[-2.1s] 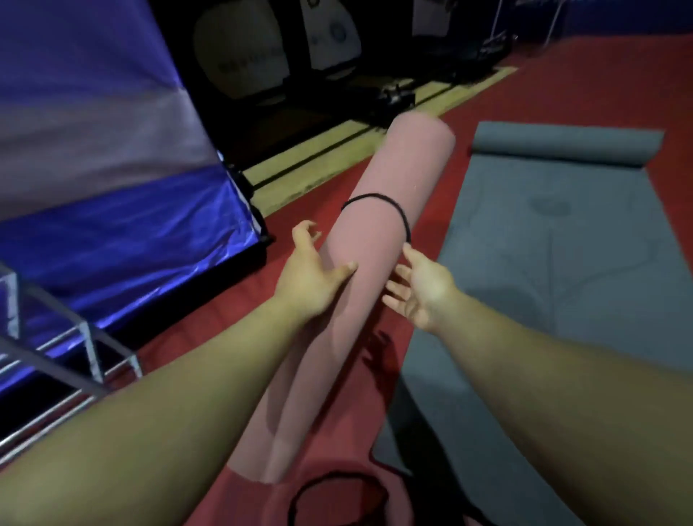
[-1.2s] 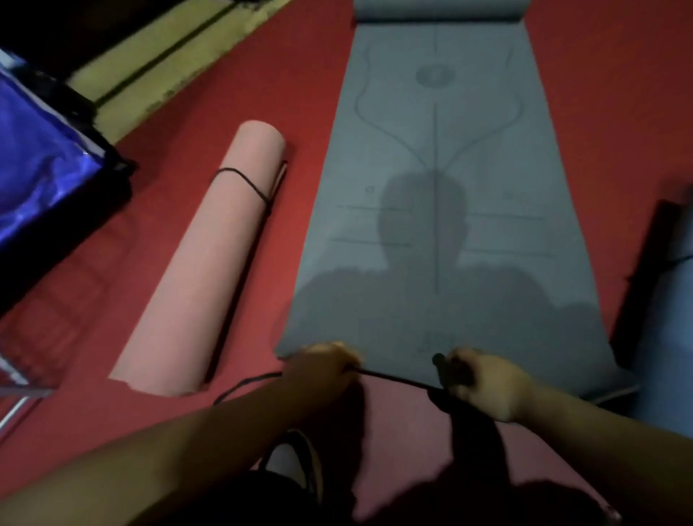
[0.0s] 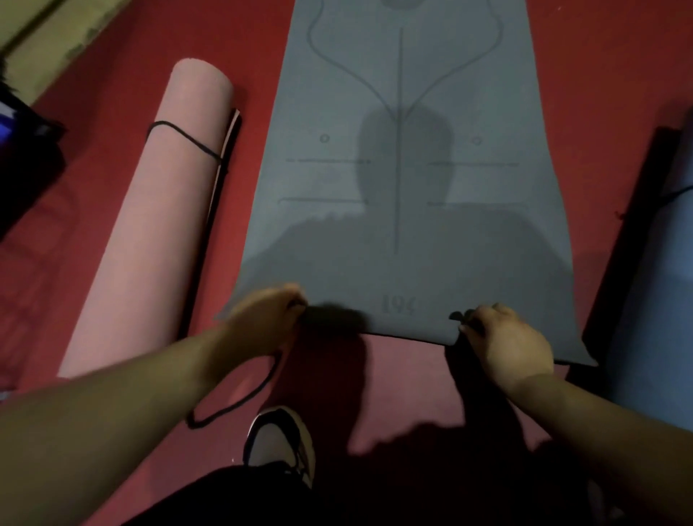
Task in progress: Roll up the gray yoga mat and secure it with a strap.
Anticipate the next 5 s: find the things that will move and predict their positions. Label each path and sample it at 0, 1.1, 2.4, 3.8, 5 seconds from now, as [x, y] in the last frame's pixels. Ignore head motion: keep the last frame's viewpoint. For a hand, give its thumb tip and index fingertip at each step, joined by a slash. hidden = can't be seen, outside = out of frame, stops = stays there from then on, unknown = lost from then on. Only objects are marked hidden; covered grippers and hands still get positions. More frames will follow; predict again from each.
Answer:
gray yoga mat: [398, 168] [400, 200] [405, 197] [403, 171] [405, 142]
left hand: [301, 304]/[302, 306] [312, 340]/[307, 318] [329, 283]/[325, 268] [360, 245]/[355, 224] [377, 243]/[359, 221]
right hand: [466, 326]/[478, 328] [455, 327]/[463, 315] [445, 275]/[461, 258] [455, 261]/[468, 251] [445, 216]/[459, 219]

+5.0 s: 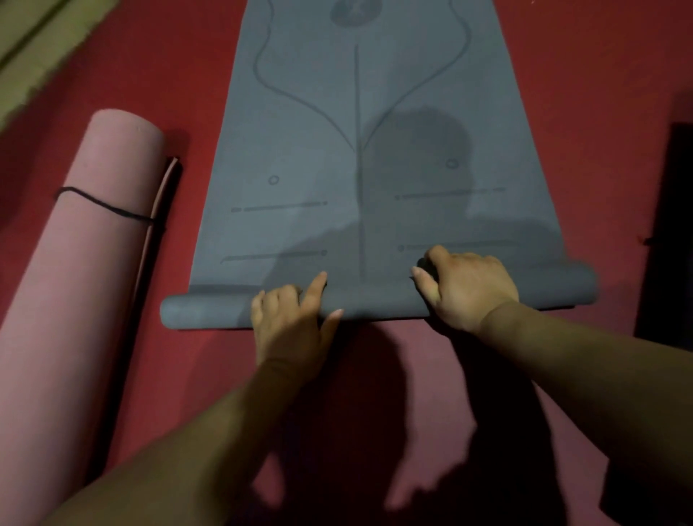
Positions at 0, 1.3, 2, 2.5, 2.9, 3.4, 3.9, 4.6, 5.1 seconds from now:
gray yoga mat: [368, 174] [362, 154] [364, 152] [371, 187] [387, 272] [387, 278] [385, 282] [386, 275] [384, 274]
left hand: [336, 308]/[315, 279] [345, 267]/[327, 231] [345, 270]/[327, 231] [349, 329]/[330, 287] [354, 478]/[338, 415] [369, 493]/[345, 417] [368, 482]/[354, 396] [371, 439]/[355, 361] [366, 413]/[355, 348]
right hand: [417, 267]/[437, 266] [403, 274]/[411, 235] [394, 269]/[405, 225] [406, 333]/[415, 283] [426, 491]/[431, 412] [430, 494]/[444, 419] [432, 481]/[449, 414] [428, 413]/[442, 379] [434, 412]/[454, 383]

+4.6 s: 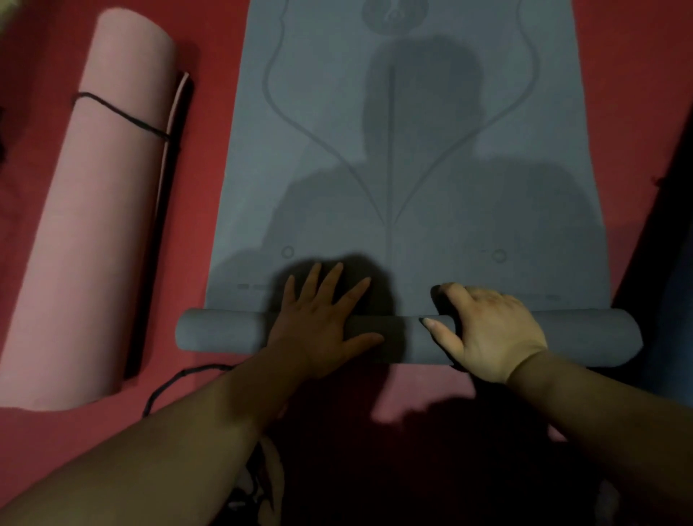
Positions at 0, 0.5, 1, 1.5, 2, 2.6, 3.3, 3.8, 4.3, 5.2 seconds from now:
gray yoga mat: [401, 195] [399, 194] [400, 193] [401, 185] [401, 180] [400, 177] [400, 158] [400, 154] [401, 149] [402, 141]
left hand: [378, 335]/[365, 275] [375, 314]/[366, 265] [368, 312]/[356, 272] [367, 287]/[357, 253] [366, 273]/[355, 245] [373, 269]/[359, 229] [370, 248]/[349, 214] [369, 242]/[356, 213] [367, 219]/[351, 188] [364, 200]/[351, 175]
right hand: [429, 317]/[443, 294] [435, 318]/[454, 298] [433, 300]/[448, 290] [432, 282]/[446, 277] [437, 290]/[453, 259] [432, 256]/[445, 234] [439, 255]/[455, 236] [437, 235]/[453, 224] [437, 214]/[455, 208] [437, 237]/[456, 198]

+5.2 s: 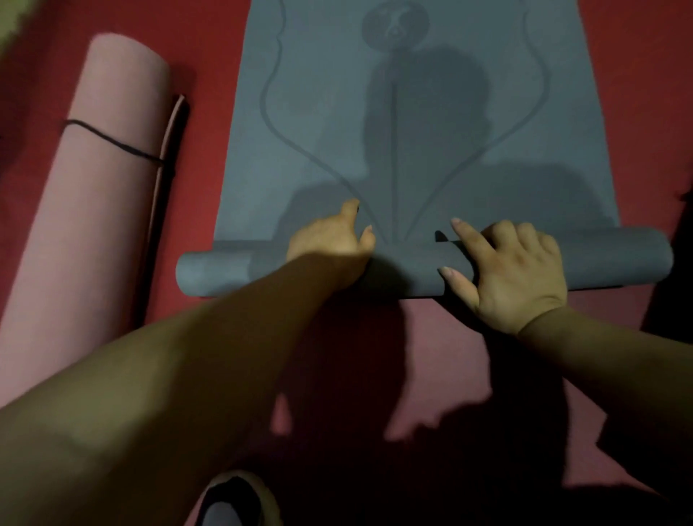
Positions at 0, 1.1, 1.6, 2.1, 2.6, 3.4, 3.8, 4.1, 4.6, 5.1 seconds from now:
gray yoga mat: [407, 163] [404, 129] [406, 112] [404, 98] [404, 87] [407, 85] [406, 80] stops
left hand: [368, 225]/[353, 198] [378, 229]/[356, 200] [378, 212]/[352, 187] [376, 191]/[351, 161] [365, 187]/[350, 163] [384, 225]/[360, 183] [385, 190]/[364, 165] [386, 175]/[364, 155] [383, 164]/[362, 156] [384, 222]/[364, 159]
right hand: [448, 265]/[467, 221] [440, 225]/[459, 200] [440, 206]/[459, 193] [449, 181]/[459, 164] [443, 245]/[466, 196] [437, 213]/[461, 177] [433, 181]/[454, 156] [431, 162]/[454, 148] [438, 211]/[450, 157] [434, 210]/[447, 146]

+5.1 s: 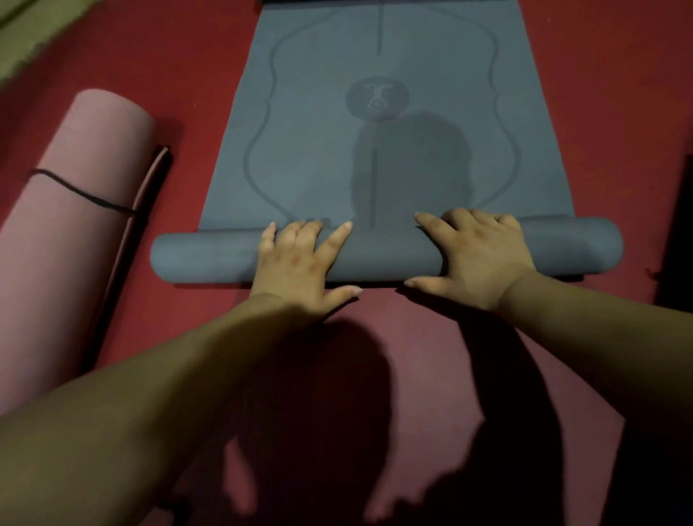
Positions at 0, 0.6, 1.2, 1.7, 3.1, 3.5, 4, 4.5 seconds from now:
gray yoga mat: [382, 150] [378, 158] [364, 254] [359, 249] [363, 223] [362, 216] [363, 211] [366, 194]
left hand: [358, 289]/[340, 224] [356, 306]/[344, 239] [333, 496]/[313, 410] [329, 463]/[327, 354] [329, 389]/[313, 339] [326, 354]/[310, 307] [321, 332]/[301, 318] [327, 369]/[304, 327]
right hand: [409, 281]/[423, 217] [411, 310]/[418, 233] [404, 519]/[404, 403] [399, 480]/[393, 371] [392, 382]/[405, 338] [396, 331]/[409, 308] [407, 383]/[417, 317] [403, 363]/[417, 311]

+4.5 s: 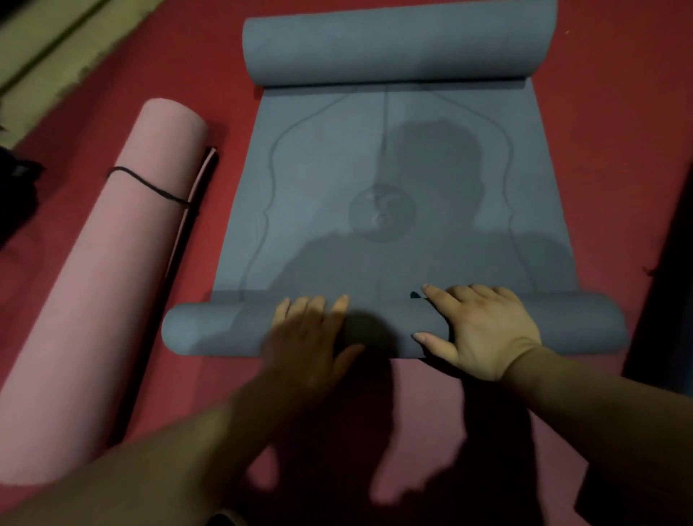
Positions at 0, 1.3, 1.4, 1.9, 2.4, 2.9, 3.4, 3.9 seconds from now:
gray yoga mat: [392, 193] [391, 174] [391, 173] [390, 169] [390, 162] [390, 154] [393, 154] [406, 268]
left hand: [354, 338]/[334, 305] [365, 253]/[346, 249] [362, 250]/[341, 249] [364, 279]/[341, 242] [366, 244]/[345, 222] [367, 217]/[346, 204] [373, 270]/[363, 205] [366, 437]/[361, 356]
right hand: [419, 335]/[433, 294] [421, 300]/[434, 258] [419, 302]/[433, 259] [415, 280]/[433, 245] [413, 237]/[428, 211] [417, 277]/[421, 218] [419, 273]/[416, 205] [433, 454]/[424, 358]

